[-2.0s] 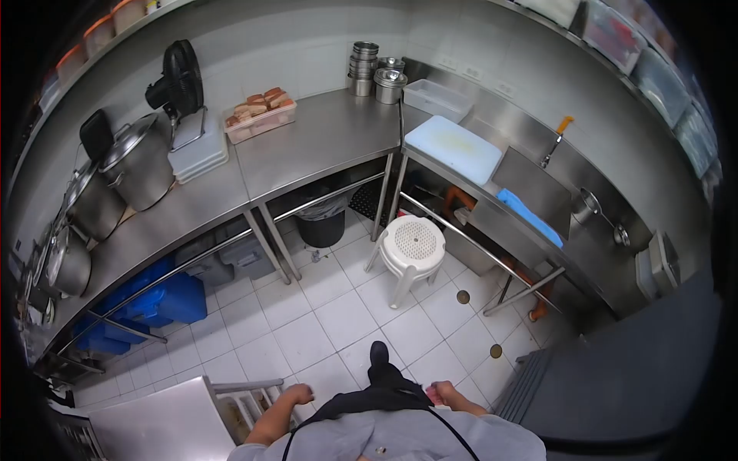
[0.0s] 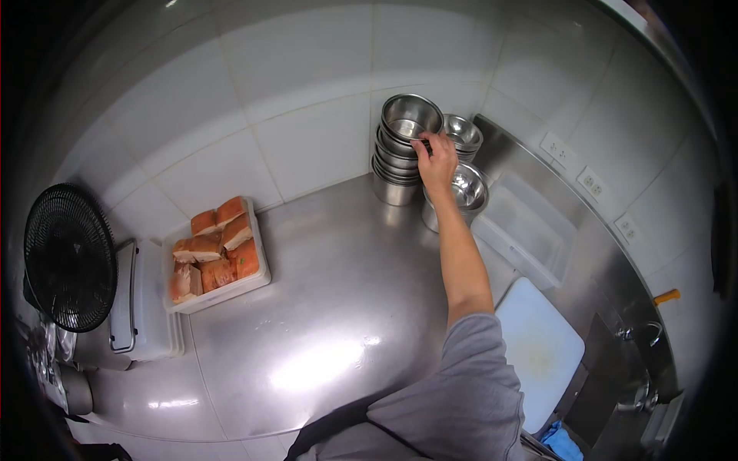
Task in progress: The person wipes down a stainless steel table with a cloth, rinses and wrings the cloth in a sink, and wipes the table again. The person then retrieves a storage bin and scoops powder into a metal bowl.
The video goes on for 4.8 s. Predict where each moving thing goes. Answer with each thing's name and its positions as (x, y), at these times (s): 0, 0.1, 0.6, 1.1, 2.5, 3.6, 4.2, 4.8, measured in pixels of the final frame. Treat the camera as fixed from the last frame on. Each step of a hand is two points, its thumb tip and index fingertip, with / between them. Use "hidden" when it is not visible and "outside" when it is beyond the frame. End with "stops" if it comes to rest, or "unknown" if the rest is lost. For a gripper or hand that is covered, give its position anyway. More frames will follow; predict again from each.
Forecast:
nested empty steel bowls: (411, 120) (410, 119) (419, 101) (401, 119) stops
left hand: outside/(274, 460) outside/(274, 459) (274, 452)/(273, 449) (276, 455)/(274, 450) outside unknown
right hand: (414, 143)/(422, 137) (413, 140)/(422, 135) (426, 109)/(436, 106) (269, 263)/(274, 231) outside unknown

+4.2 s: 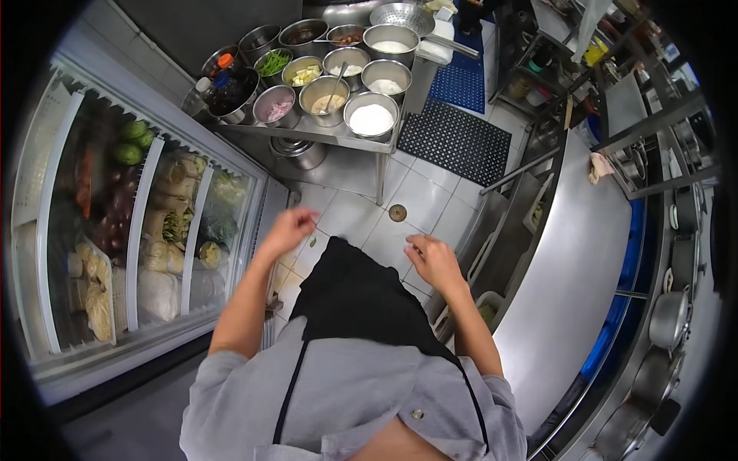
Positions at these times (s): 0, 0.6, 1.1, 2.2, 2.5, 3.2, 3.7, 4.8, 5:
steel bowl of white powder: (386, 81) (386, 81) (389, 85) (422, 93) (436, 117) (491, 202) (535, 342) (529, 377) (529, 377)
steel bowl of tan powder: (325, 99) (325, 99) (325, 99) (324, 104) (316, 102) (317, 72) (496, 161) (582, 296) (582, 296)
metal spoon: (334, 89) (334, 89) (334, 89) (323, 102) (322, 98) (416, 123) (497, 157) (585, 288) (585, 288)
left hand: (312, 225)/(318, 216) (330, 50)/(330, 49) (333, 50)/(332, 49) (336, 87)/(344, 82) (331, 89)/(333, 85) (331, 49)/(332, 48) (518, 139)/(517, 136) (598, 288)/(614, 278) (612, 253)/(628, 247)
right hand: (408, 250)/(412, 242) (405, 94)/(406, 102) (404, 96)/(404, 106) (436, 106)/(436, 123) (449, 132)/(445, 149) (490, 223)/(479, 233) (522, 355)/(511, 355) (513, 354)/(515, 360) (520, 356)/(519, 361)

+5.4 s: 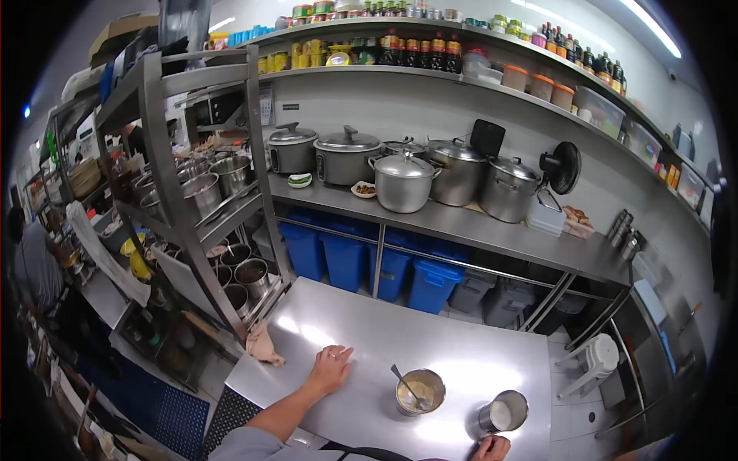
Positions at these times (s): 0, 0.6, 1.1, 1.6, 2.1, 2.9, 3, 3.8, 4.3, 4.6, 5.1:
steel bowl of white powder: (505, 413) (505, 413) (505, 413) (505, 413) (505, 413) (494, 414) (497, 414) (491, 399) (484, 389) (494, 372) (499, 354)
steel bowl of tan powder: (421, 393) (421, 393) (421, 393) (421, 393) (421, 393) (421, 393) (421, 393) (463, 384) (453, 380) (463, 364) (464, 359)
metal spoon: (409, 387) (409, 387) (409, 387) (409, 387) (409, 387) (409, 387) (409, 387) (448, 375) (435, 382) (451, 365) (457, 358)
left hand: (349, 366)/(351, 349) (348, 367)/(348, 358) (350, 366)/(349, 357) (351, 365)/(351, 356) (350, 365)/(350, 356) (359, 377)/(359, 356) (377, 397)/(379, 369) (479, 401)/(470, 393) (476, 381)/(467, 382) (485, 366)/(478, 367) (491, 349)/(481, 353)
right hand: (488, 439)/(490, 438) (487, 439)/(488, 441) (487, 437)/(489, 441) (487, 436)/(489, 439) (486, 436)/(488, 440) (486, 433)/(496, 430) (486, 432)/(494, 430) outside (577, 451)/(580, 444) (571, 445)/(571, 441) outside

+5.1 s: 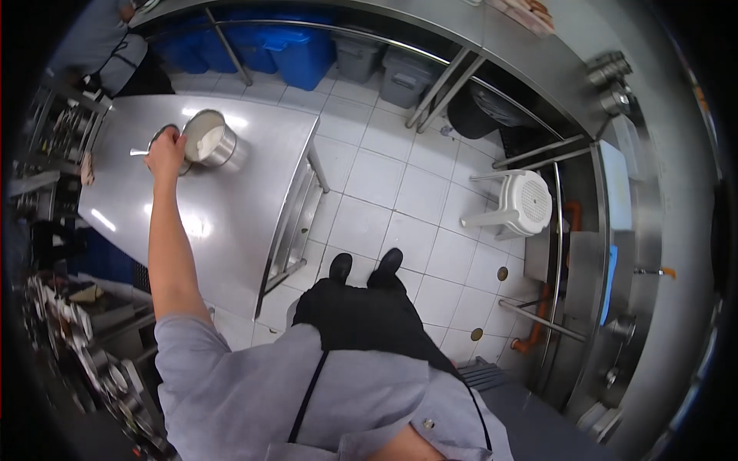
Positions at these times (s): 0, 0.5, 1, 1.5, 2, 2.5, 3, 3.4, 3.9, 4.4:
gray lidded storage bin: (407, 78) (407, 78) (407, 78) (406, 74) (393, 81) (371, 121) (359, 112) (358, 112) (358, 128) (359, 117)
left hand: (185, 134)/(175, 140) (297, 134)/(290, 115) (284, 94)/(273, 80) (277, 102)/(264, 97) (275, 105)/(262, 106) (278, 100)/(267, 96) stops
right hand: (429, 358)/(430, 357) (453, 181)/(453, 181) (416, 128)/(415, 134) (426, 83)/(414, 88) (411, 95)/(395, 94) (402, 149)/(385, 161) (385, 125)/(391, 114) (355, 90)/(355, 76) (387, 115)/(399, 109) (390, 112)/(405, 115)

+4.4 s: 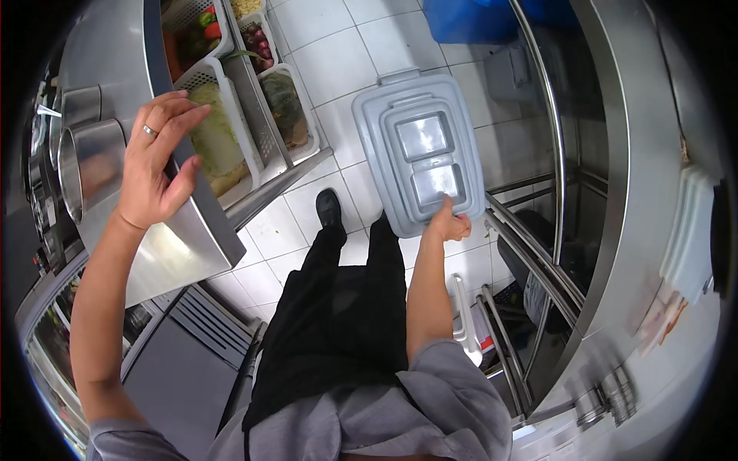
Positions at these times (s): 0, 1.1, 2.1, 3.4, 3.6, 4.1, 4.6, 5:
steel bowl of white powder: (90, 167) (90, 167) (90, 167) (90, 167) (90, 167) (90, 167) (90, 167) (101, 177)
metal scoop: hidden (438, 123) (416, 149) (387, 140) (394, 147) (404, 149) (427, 166) (432, 206)
left hand: (194, 162)/(200, 109) (201, 152)/(200, 111) (199, 166)/(180, 137) (197, 165)/(179, 123) (203, 157)/(198, 115) (189, 155)/(201, 110) (79, 228)/(95, 215) (86, 211)/(100, 208)
right hand: (450, 197)/(460, 216) (455, 122)/(463, 113) (418, 152)/(424, 154) (400, 144)/(402, 143) (409, 156)/(411, 157) (420, 168)/(422, 168) (447, 190)/(446, 186) (474, 225)/(477, 221)

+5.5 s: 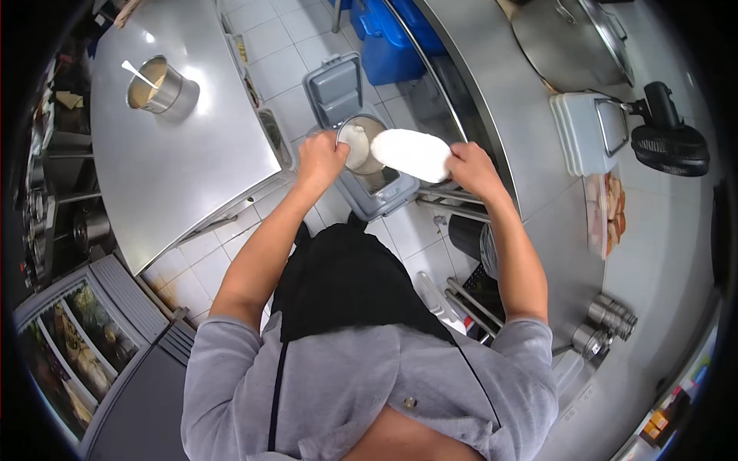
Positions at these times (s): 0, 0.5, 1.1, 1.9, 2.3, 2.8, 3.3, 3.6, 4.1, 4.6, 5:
steel bowl of white powder: (362, 145) (357, 163) (327, 176) (340, 164) (337, 169) (330, 164) (338, 157) (350, 162) (352, 172) (354, 175) (357, 176)
metal scoop: (412, 154) (376, 159) (361, 165) (346, 166) (348, 165) (358, 158) (379, 162) (366, 160) (375, 166) (374, 168) (380, 166)
left hand: (340, 143)/(333, 146) (333, 169)/(331, 176) (311, 188)/(311, 191) (325, 177)/(324, 179) (322, 182)/(319, 187) (317, 177)/(316, 182) (325, 170)/(321, 175) (336, 170)/(332, 175) (336, 179)/(335, 182) stops
right hand: (449, 163)/(449, 164) (397, 156)/(395, 153) (370, 164)/(369, 167) (346, 163)/(351, 163) (360, 168)/(363, 166) (371, 168)/(372, 170) (403, 162)/(404, 164) (388, 156)/(389, 154) (396, 159)/(396, 157) (390, 164)/(390, 163) (397, 165)/(399, 165)

